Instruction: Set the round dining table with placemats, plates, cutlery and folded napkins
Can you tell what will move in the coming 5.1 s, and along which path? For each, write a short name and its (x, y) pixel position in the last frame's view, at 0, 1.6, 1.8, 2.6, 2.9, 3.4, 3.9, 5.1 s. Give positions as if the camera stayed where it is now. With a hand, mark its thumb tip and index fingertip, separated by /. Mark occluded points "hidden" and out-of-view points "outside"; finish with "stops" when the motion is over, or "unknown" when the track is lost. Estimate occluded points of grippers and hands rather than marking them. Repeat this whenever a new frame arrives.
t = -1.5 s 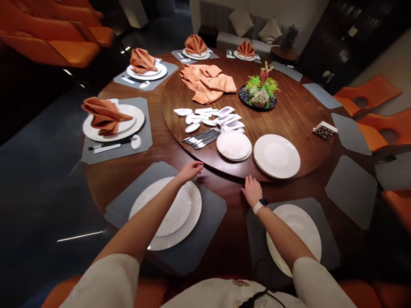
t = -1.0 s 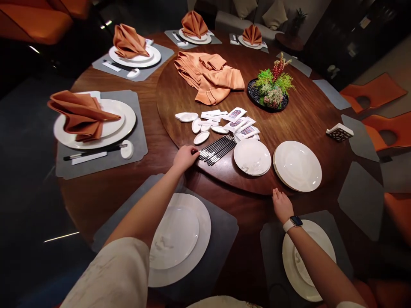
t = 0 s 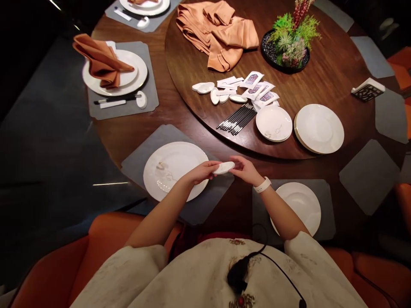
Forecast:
white oval chopstick rest: (223, 168) (220, 181) stops
pair of black chopsticks: hidden (222, 124) (218, 141) (205, 193) (203, 192) stops
left hand: (222, 166)/(225, 166) (214, 139)/(213, 139) (210, 156)/(209, 159) (193, 212)/(192, 206) (192, 210)/(191, 208) (192, 212)/(191, 208) (239, 122)/(241, 113) (133, 174)/(140, 172)
right hand: (229, 171)/(229, 159) (223, 187)/(226, 183) (223, 186)/(226, 182) (223, 185)/(226, 182) (223, 185)/(226, 182) (223, 186)/(226, 182) (236, 182)/(234, 183) (206, 183)/(208, 186)

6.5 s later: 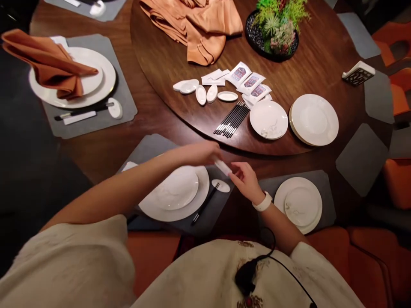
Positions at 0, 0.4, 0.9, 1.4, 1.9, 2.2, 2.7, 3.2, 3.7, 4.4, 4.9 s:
round wooden turntable: (247, 58) (247, 58) (247, 58) (247, 58) (257, 66) (284, 76) (294, 72) (294, 74) (303, 80) stops
slim white paper sleeve: (223, 167) (214, 206) (208, 212) (204, 208) stops
white oval chopstick rest: (201, 95) (201, 95) (201, 95) (201, 95) (201, 95) (201, 95) (201, 95) (247, 132) (273, 148) (320, 171) (326, 177)
right hand: (230, 175)/(231, 168) (210, 214)/(216, 211) (206, 213)/(207, 217) (209, 212)/(213, 219) (296, 196)/(293, 198) (317, 155)/(314, 154) (313, 148)/(312, 144) (322, 144)/(326, 137) (342, 145)/(336, 142) (363, 174)/(352, 172) (358, 186)/(351, 177)

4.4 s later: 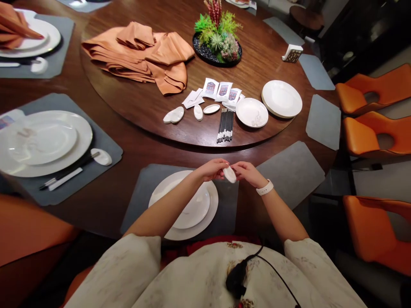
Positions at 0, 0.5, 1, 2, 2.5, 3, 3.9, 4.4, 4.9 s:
white oval chopstick rest: (229, 174) (227, 179) (226, 182) stops
pair of black chopsticks: hidden hidden (221, 125) (217, 132) (226, 186) (221, 204) stops
left hand: (231, 166)/(229, 165) (233, 159)/(232, 161) (217, 138)/(215, 139) (215, 149)/(213, 149) (228, 205)/(226, 205) (221, 224)/(220, 221) (207, 183)/(207, 182) (188, 103)/(188, 103) (225, 178)/(224, 173)
right hand: (230, 169)/(229, 169) (230, 185)/(231, 175) (232, 188)/(233, 179) (235, 186)/(233, 181) (234, 188)/(232, 182) (234, 188)/(233, 183) (241, 173)/(240, 172) (244, 168)/(245, 172) (231, 175)/(230, 175)

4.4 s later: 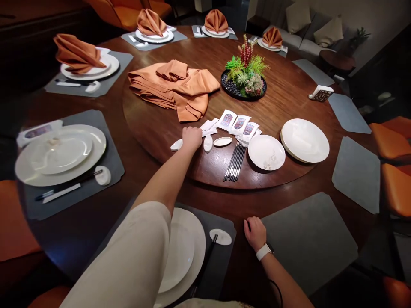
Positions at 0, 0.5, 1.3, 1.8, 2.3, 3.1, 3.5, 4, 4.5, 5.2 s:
round wooden turntable: (228, 107) (228, 107) (228, 107) (228, 107) (228, 107) (228, 107) (228, 106) (221, 105) (204, 99) (236, 105)
slim white paper sleeve: hidden (222, 225) (206, 277) (205, 280) stops
white wet wipe packet with purple print: (240, 125) (240, 125) (240, 125) (243, 124) (233, 131) (109, 257) (101, 266) stops
orange cloth napkin: hidden hidden hidden hidden hidden hidden hidden hidden (184, 94) outside
left hand: (199, 136)/(200, 135) (216, 240)/(217, 231) (194, 262)/(196, 249) (239, 137)/(246, 130) (224, 135)/(224, 128) (96, 294)/(109, 282) outside/(91, 300) (122, 216)/(134, 206) (181, 130)/(189, 128) unknown
right hand: (246, 220)/(246, 224) (224, 239)/(224, 233) (203, 284)/(207, 290) (246, 250)/(242, 257) (244, 246)/(240, 252) (200, 250)/(208, 244) (200, 210)/(204, 196) (202, 195)/(206, 188) (218, 196)/(225, 184) unknown

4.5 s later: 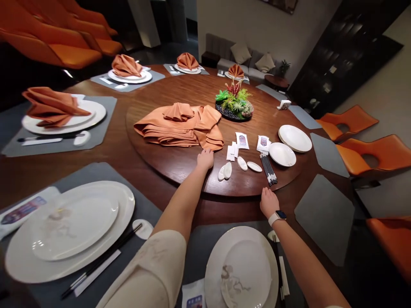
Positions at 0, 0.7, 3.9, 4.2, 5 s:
round wooden turntable: (218, 127) (208, 121) stops
orange cloth napkin: (209, 127) (232, 134) (188, 130) (192, 152) (193, 147)
left hand: (212, 157)/(215, 153) (205, 0)/outside (117, 92)/(112, 90) unknown

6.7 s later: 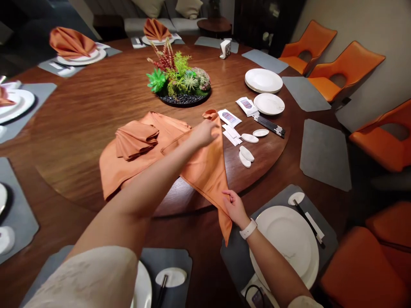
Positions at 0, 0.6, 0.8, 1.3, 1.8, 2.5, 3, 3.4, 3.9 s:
orange cloth napkin: (207, 167) (201, 159) (201, 159) (201, 156) (200, 155) (200, 154) (199, 152) (199, 150) (198, 149)
left hand: (216, 136)/(218, 132) (221, 192)/(219, 197) (221, 193)/(217, 191) (221, 197)/(218, 197) (219, 186)/(215, 191) (222, 193)/(218, 190) (221, 184)/(218, 183) (221, 178)/(217, 178) (222, 174)/(217, 173)
right hand: (223, 198)/(222, 194) (231, 200)/(230, 198) (231, 200)/(227, 195) (229, 195)/(229, 195) (226, 191)/(227, 191) (225, 189)/(225, 190) (224, 183)/(224, 182) (223, 181)/(222, 179) (222, 177)/(221, 173)

